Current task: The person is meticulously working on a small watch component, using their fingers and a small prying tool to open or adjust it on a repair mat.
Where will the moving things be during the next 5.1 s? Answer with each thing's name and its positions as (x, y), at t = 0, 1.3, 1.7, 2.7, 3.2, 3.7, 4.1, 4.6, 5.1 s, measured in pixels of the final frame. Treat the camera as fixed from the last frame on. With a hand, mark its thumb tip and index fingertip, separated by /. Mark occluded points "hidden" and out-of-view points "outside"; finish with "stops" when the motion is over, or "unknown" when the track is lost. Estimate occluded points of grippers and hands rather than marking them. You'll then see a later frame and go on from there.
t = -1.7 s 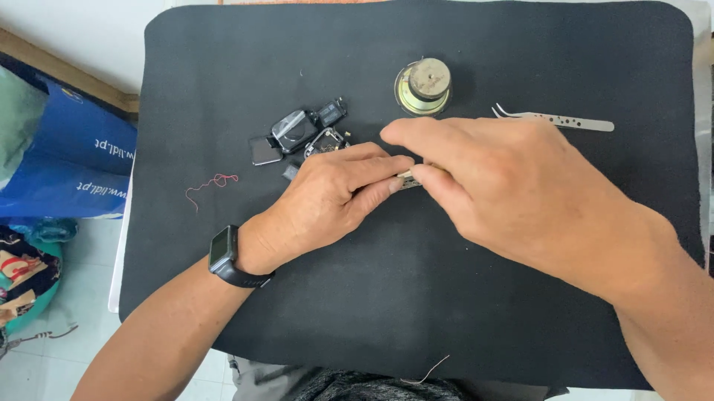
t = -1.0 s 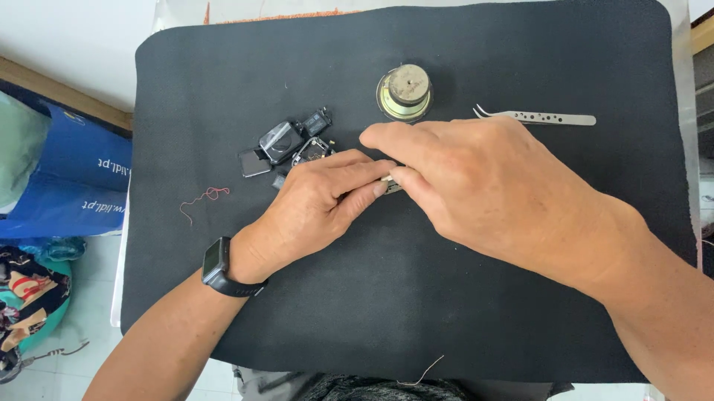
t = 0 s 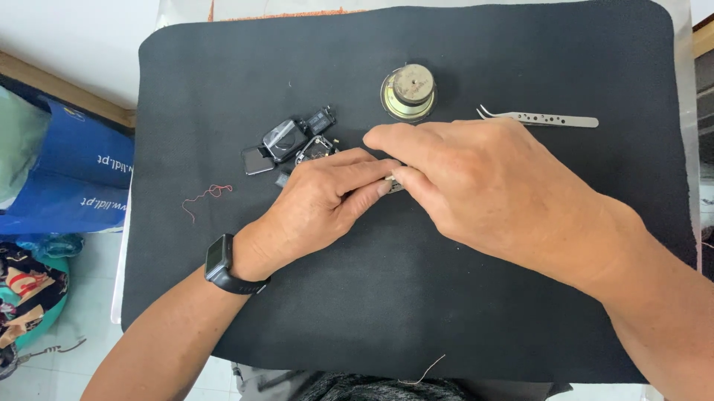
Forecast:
small brass screwdriver with yellow cap: hidden hidden hidden hidden (421, 165) (427, 170) (422, 170) (432, 126) hidden
left hand: (387, 186)/(402, 164) (386, 185)/(395, 180) (386, 184)/(396, 179) (386, 187)/(400, 165) (384, 184)/(403, 164) (384, 184)/(403, 164) (384, 184)/(402, 166) (382, 186)/(394, 181) (384, 184)/(397, 173)
right hand: (411, 162)/(387, 155) (392, 146)/(390, 150) (400, 153)/(380, 155) (417, 162)/(378, 155) (402, 150)/(391, 155) (410, 147)/(385, 155) (409, 147)/(382, 154) (408, 162)/(356, 149) (410, 175)/(357, 157)

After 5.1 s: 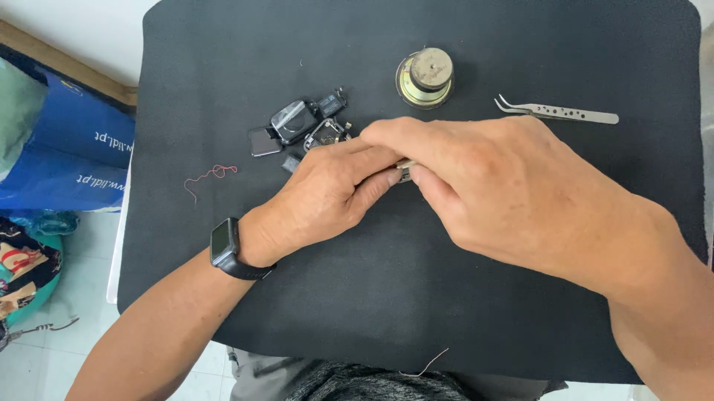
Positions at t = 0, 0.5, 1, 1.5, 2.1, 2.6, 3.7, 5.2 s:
left hand: (397, 173)/(411, 162) (396, 178)/(412, 166) (396, 174)/(422, 150) (399, 174)/(407, 174) (399, 176)/(395, 181) (395, 173)/(409, 168) (397, 175)/(422, 156) (397, 174)/(401, 175)
right hand: (428, 163)/(374, 141) (410, 155)/(364, 142) (418, 151)/(371, 133) (404, 137)/(389, 144) (413, 163)/(368, 142) (414, 142)/(398, 135) (429, 168)/(374, 139) (406, 137)/(407, 134)

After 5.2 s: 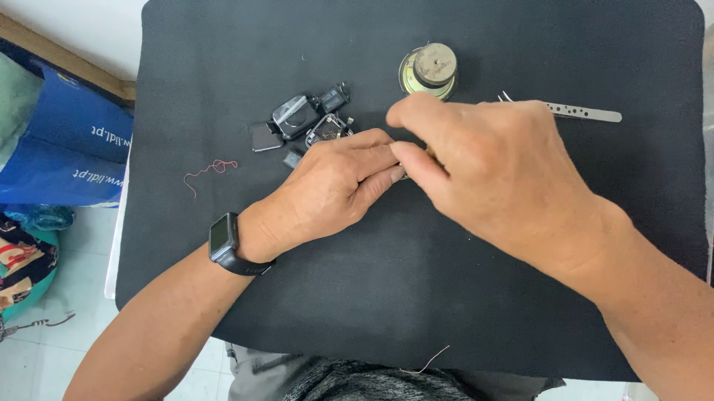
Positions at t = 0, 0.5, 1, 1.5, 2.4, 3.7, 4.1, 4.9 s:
left hand: (401, 171)/(405, 171) (400, 170)/(426, 147) (401, 171)/(418, 153) (400, 171)/(419, 145) (401, 171)/(419, 152) (395, 171)/(395, 177) (395, 173)/(413, 160) (399, 174)/(410, 163)
right hand: (411, 133)/(413, 130) (434, 150)/(394, 130) (429, 143)/(400, 129) (434, 138)/(393, 135) (428, 138)/(394, 130) (421, 150)/(357, 126) (418, 152)/(370, 128) (413, 153)/(369, 142)

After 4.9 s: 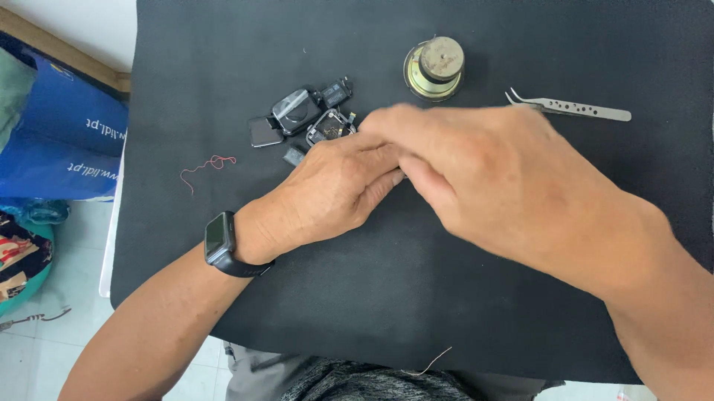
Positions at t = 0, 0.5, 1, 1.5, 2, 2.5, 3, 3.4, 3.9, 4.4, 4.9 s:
left hand: (402, 173)/(414, 161) (399, 175)/(413, 163) (405, 173)/(413, 164) (405, 175)/(413, 165) (403, 173)/(431, 148) (401, 175)/(413, 164) (405, 172)/(434, 144) (401, 176)/(404, 171) (404, 171)/(412, 165) (401, 175)/(404, 173) (405, 172)/(419, 163)
right hand: (419, 152)/(373, 140) (430, 161)/(365, 143) (421, 134)/(397, 137) (424, 164)/(368, 146) (429, 136)/(398, 131) (415, 162)/(366, 137) (429, 141)/(394, 130) (429, 171)/(366, 141) (415, 135)/(413, 136) (427, 170)/(368, 143) (409, 140)/(413, 137)

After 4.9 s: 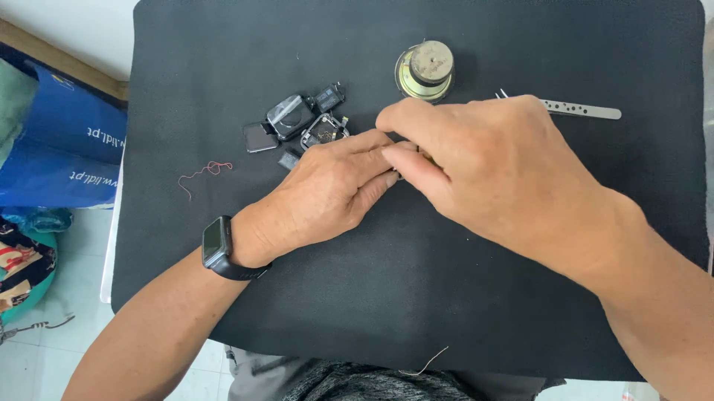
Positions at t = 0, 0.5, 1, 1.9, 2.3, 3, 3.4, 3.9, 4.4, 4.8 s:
small metal watch case: hidden hidden hidden (400, 171) (398, 172) (398, 173) (399, 171) (414, 163) (428, 166) (440, 168)
left hand: (398, 173)/(411, 164) (397, 175)/(415, 156) (396, 175)/(409, 164) (395, 177)/(419, 145) (396, 174)/(405, 166) (397, 173)/(419, 155) (396, 172)/(422, 148) (393, 166)/(413, 144) (420, 160)/(442, 152) (437, 164)/(452, 152)
right hand: (400, 142)/(403, 139) (404, 150)/(365, 136) (404, 143)/(383, 140) (419, 159)/(370, 137) (415, 138)/(395, 142) (412, 136)/(396, 143) (416, 132)/(396, 138) (472, 146)/(454, 130) (466, 156)/(463, 146) (507, 144)/(500, 98)

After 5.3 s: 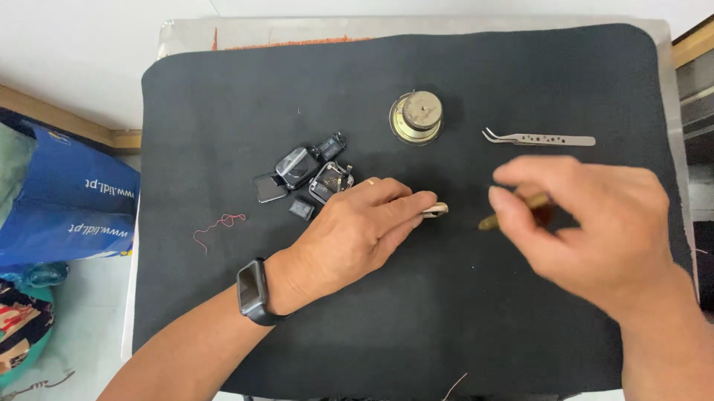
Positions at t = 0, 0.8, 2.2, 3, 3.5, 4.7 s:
small metal watch case: (431, 211) (427, 216) (421, 221) (422, 216) stops
small brass screwdriver with yellow cap: (515, 211) (524, 195) (524, 204) (520, 197) (525, 192) (524, 189)
left hand: (415, 218)/(434, 195) (420, 222)/(429, 209) (413, 228)/(426, 216) (417, 217)/(425, 207) (419, 211)/(426, 211) (420, 209)/(432, 202)
right hand: (505, 180)/(505, 179) (453, 196)/(459, 207) (456, 205)/(456, 224) (446, 200)/(454, 211) (452, 196)/(458, 208) (456, 193)/(458, 203)

